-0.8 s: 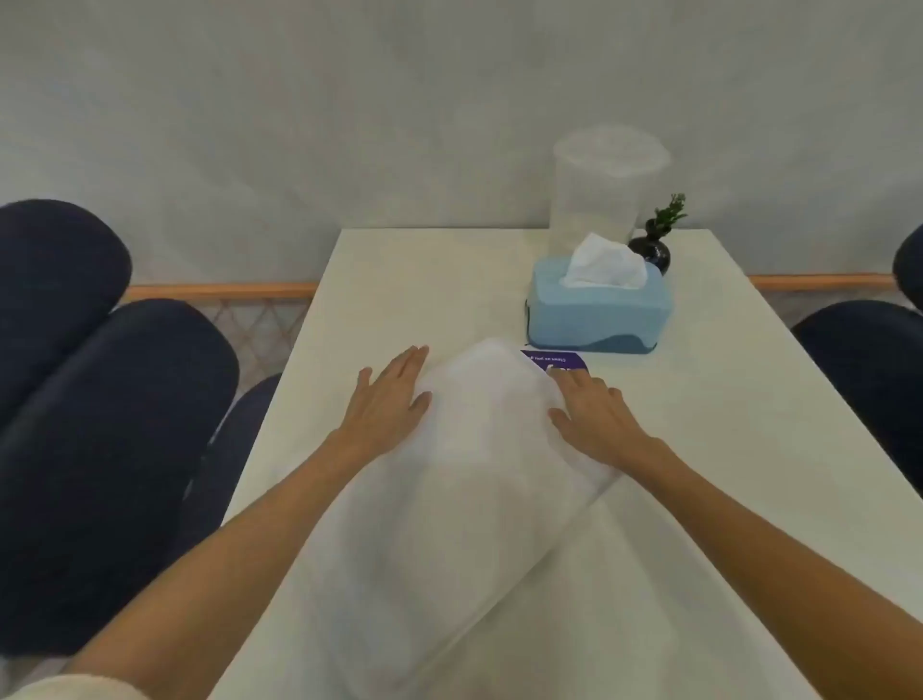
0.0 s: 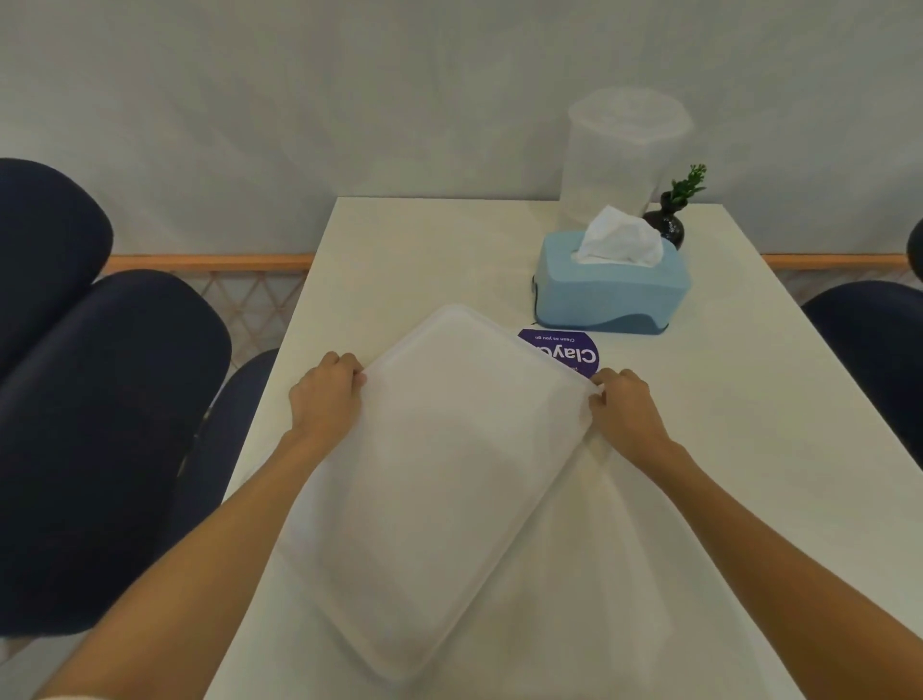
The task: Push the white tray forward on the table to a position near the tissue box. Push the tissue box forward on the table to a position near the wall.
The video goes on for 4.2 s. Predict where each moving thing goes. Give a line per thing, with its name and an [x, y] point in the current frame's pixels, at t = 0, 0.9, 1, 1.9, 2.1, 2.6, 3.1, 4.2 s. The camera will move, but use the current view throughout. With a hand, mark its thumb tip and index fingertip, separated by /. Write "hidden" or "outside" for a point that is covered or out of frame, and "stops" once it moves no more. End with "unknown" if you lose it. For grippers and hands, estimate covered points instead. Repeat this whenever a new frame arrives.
white plastic tray: [433, 469] [396, 411] [389, 401] [387, 377] stops
light blue tissue box: [611, 281] [611, 281] [611, 281] [611, 281] [611, 281] [618, 278] [617, 281] [403, 206]
left hand: [354, 370]/[351, 371] [286, 377]/[289, 384] [278, 371]/[285, 380] [338, 312]/[330, 294] [439, 275]/[434, 259] [566, 256]/[544, 264] [578, 257]/[560, 287] [359, 188]/[353, 209]
right hand: [596, 392]/[594, 377] [504, 376]/[503, 375] [494, 364]/[495, 361] [539, 287]/[529, 282] [645, 227]/[630, 218] [669, 261]/[671, 262] [666, 264]/[656, 278] [439, 190]/[446, 200]

